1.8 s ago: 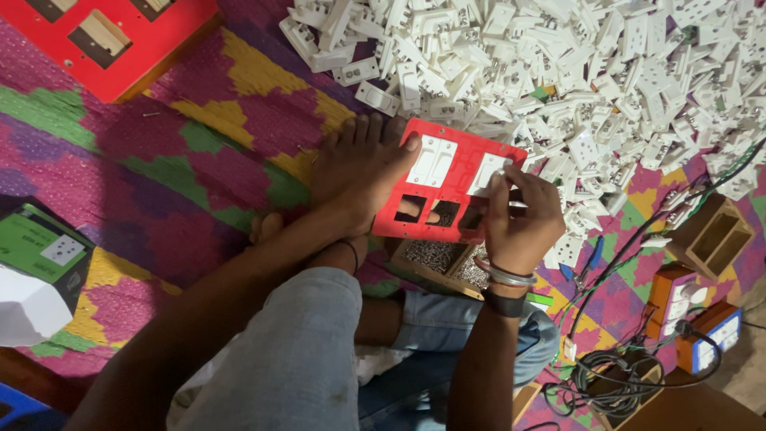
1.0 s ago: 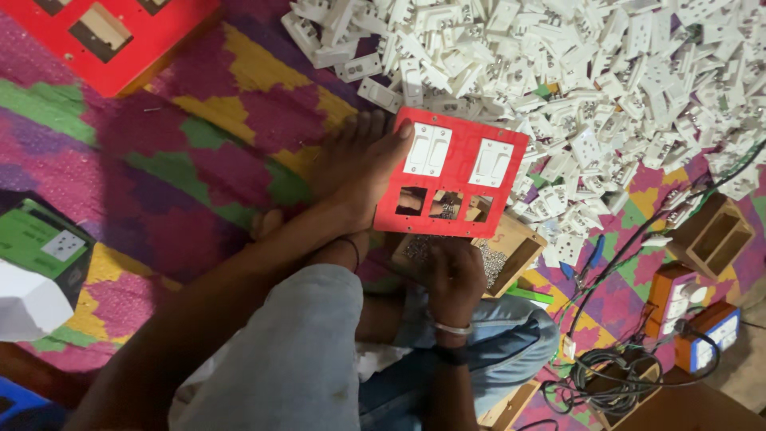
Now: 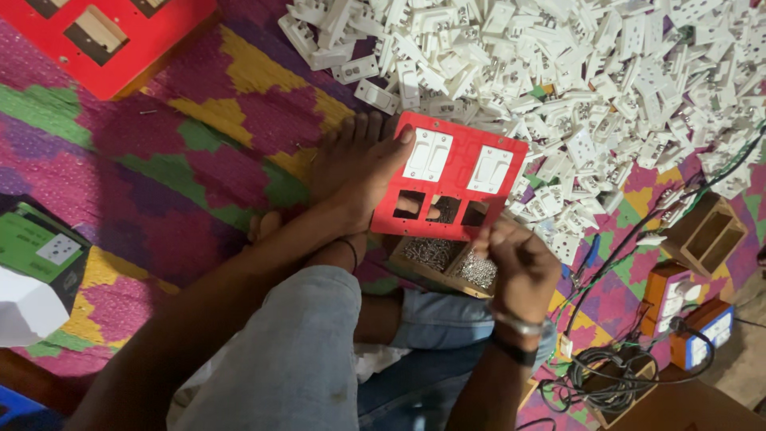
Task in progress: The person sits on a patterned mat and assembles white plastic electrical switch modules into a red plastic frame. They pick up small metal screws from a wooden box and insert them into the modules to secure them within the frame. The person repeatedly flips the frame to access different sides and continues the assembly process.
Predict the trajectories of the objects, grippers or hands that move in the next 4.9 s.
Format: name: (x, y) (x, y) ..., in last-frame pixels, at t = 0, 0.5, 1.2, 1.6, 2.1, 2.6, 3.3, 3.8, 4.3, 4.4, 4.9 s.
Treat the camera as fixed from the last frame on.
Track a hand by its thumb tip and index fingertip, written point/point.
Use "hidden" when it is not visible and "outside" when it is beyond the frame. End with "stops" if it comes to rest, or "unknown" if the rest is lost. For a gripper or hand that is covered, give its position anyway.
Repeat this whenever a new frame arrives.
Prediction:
left hand: (400, 147)/(389, 137) (406, 143)/(383, 140) (406, 148)/(385, 144) (411, 147)/(387, 137) (411, 149)/(389, 134) (414, 149)/(393, 131) (413, 151)/(392, 137) (390, 149)/(396, 123) (396, 145)/(393, 133) (403, 144)/(398, 126) (417, 151)/(393, 141)
right hand: (497, 237)/(494, 231) (503, 195)/(502, 193) (497, 191)/(503, 191) (500, 197)/(498, 195) (498, 196)/(500, 204) (496, 203)/(505, 203) (496, 199)/(512, 170) (438, 258)/(446, 250) (441, 258)/(446, 253) (458, 267)/(465, 263) (525, 184)/(527, 180)

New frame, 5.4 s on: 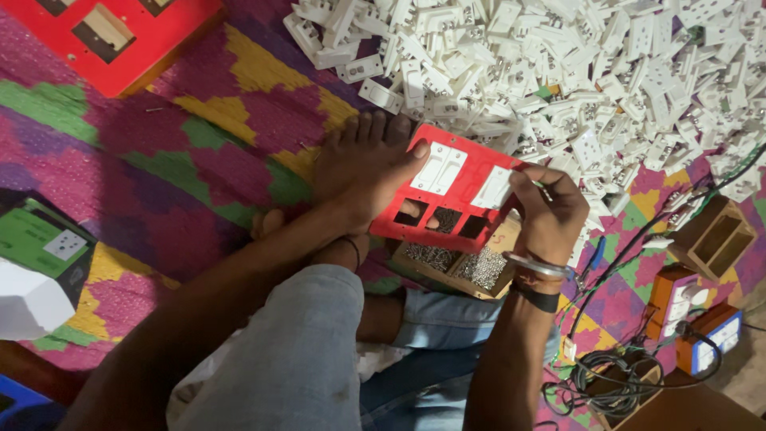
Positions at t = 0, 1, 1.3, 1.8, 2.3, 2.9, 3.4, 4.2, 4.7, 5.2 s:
red plastic frame with white switches: (452, 190) (451, 168) (447, 171) (447, 177) (449, 178) (449, 178) (448, 180) (454, 165) (449, 169) (448, 172)
left hand: (420, 149)/(392, 129) (388, 143)/(395, 119) (389, 145)/(392, 124) (396, 152)/(393, 135) (406, 142)/(386, 134) (404, 147)/(388, 142) (406, 147)/(382, 139) (400, 136)/(391, 131) (392, 140)/(390, 123) (400, 140)/(387, 135)
right hand: (521, 179)/(531, 174) (422, 239)/(427, 235) (450, 262)/(454, 259) (512, 170)/(507, 163) (502, 161)/(503, 152) (500, 156)/(513, 149) (496, 149)/(530, 136) (434, 249)/(441, 245) (478, 250)/(479, 241) (491, 197)/(489, 189)

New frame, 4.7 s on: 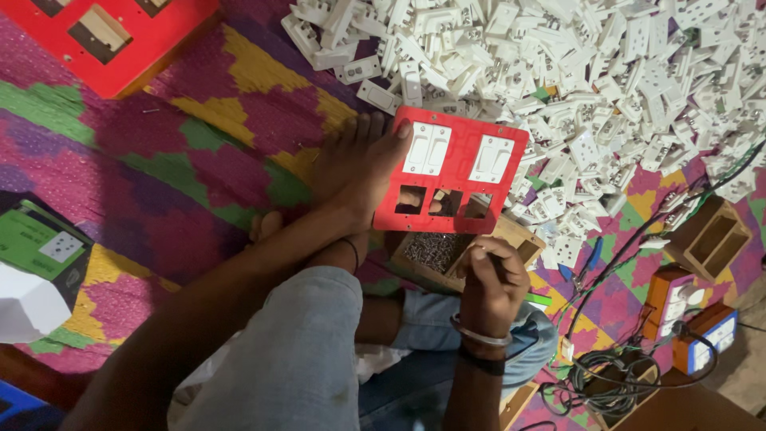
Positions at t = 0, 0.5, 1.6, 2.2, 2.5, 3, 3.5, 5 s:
red plastic frame with white switches: (451, 171) (450, 174) (448, 179) (449, 178) (449, 179) (449, 178) (478, 215) (435, 176)
left hand: (394, 142)/(393, 125) (403, 142)/(390, 137) (400, 143)/(387, 136) (400, 145)/(391, 136) (404, 145)/(387, 140) (400, 144)/(387, 141) (459, 231)/(503, 183) (404, 161)/(397, 130)
right hand: (480, 252)/(480, 243) (493, 200)/(491, 192) (483, 187)/(497, 167) (482, 183)/(501, 179) (479, 186)/(498, 186) (482, 186)/(502, 172) (544, 229)/(554, 195) (495, 256)/(495, 251)

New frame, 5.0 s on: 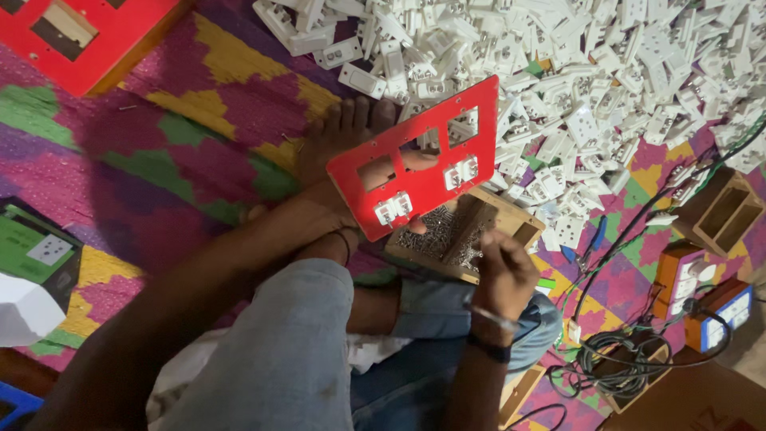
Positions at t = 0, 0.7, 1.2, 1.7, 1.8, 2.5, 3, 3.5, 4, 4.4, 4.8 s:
red plastic frame with white switches: (419, 159) (417, 162) (409, 152) (402, 154) (408, 150) (410, 149) (411, 153) stops
left hand: (387, 145)/(376, 113) (390, 151)/(375, 118) (413, 195)/(385, 108) (403, 162)/(384, 97) (412, 215)/(419, 139) (380, 139)/(380, 95) (373, 136)/(368, 108) (376, 136)/(371, 108) (390, 144)/(374, 114) (381, 134)/(373, 111) (387, 137)/(374, 112)
right hand: (488, 239)/(488, 234) (477, 189)/(474, 183) (457, 212)/(467, 183) (465, 212)/(471, 187) (485, 219)/(486, 203) (464, 248)/(473, 245) (464, 251)/(467, 249) (465, 256)/(472, 250) (471, 212)/(468, 203) (463, 194)/(456, 185) (457, 192)/(456, 184)

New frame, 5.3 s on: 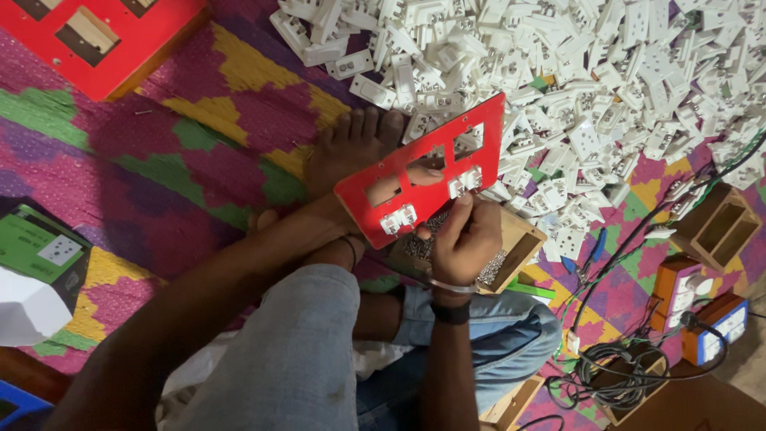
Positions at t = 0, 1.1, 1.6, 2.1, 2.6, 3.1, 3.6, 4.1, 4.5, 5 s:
red plastic frame with white switches: (421, 172) (414, 158) (416, 165) (421, 169) (425, 179) (429, 182) (427, 179) (430, 184) stops
left hand: (394, 151)/(387, 124) (415, 199)/(421, 152) (389, 147)/(381, 130) (391, 152)/(382, 126) (393, 149)/(383, 121) (388, 140)/(382, 116) (395, 147)/(382, 120) (394, 146)/(383, 118) (390, 141)/(381, 120) (411, 162)/(381, 120)
right hand: (467, 195)/(460, 217) (461, 232)/(465, 191) (469, 262)/(479, 249) (466, 261)/(469, 256) (495, 237)/(496, 232) (484, 186)/(486, 181) (480, 181)/(483, 179) (498, 174)/(503, 178) (487, 175)/(499, 162) (492, 176)/(501, 162)

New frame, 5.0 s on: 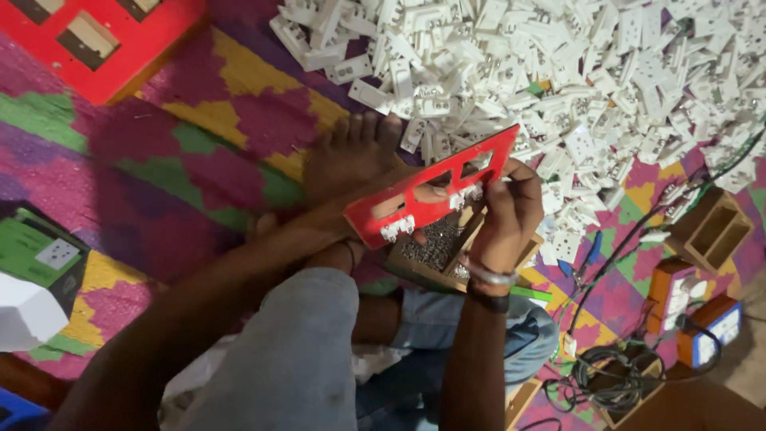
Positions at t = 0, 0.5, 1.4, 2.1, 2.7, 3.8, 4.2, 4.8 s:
left hand: (416, 166)/(387, 123) (413, 146)/(391, 120) (437, 165)/(389, 126) (434, 162)/(388, 123) (439, 169)/(389, 127) (437, 164)/(392, 123) stops
right hand: (495, 181)/(505, 167) (504, 251)/(507, 254) (484, 265)/(491, 257) (467, 210)/(471, 203) (466, 207)/(471, 202) (474, 208)/(476, 201) (470, 205)/(472, 196) (474, 207)/(483, 197)

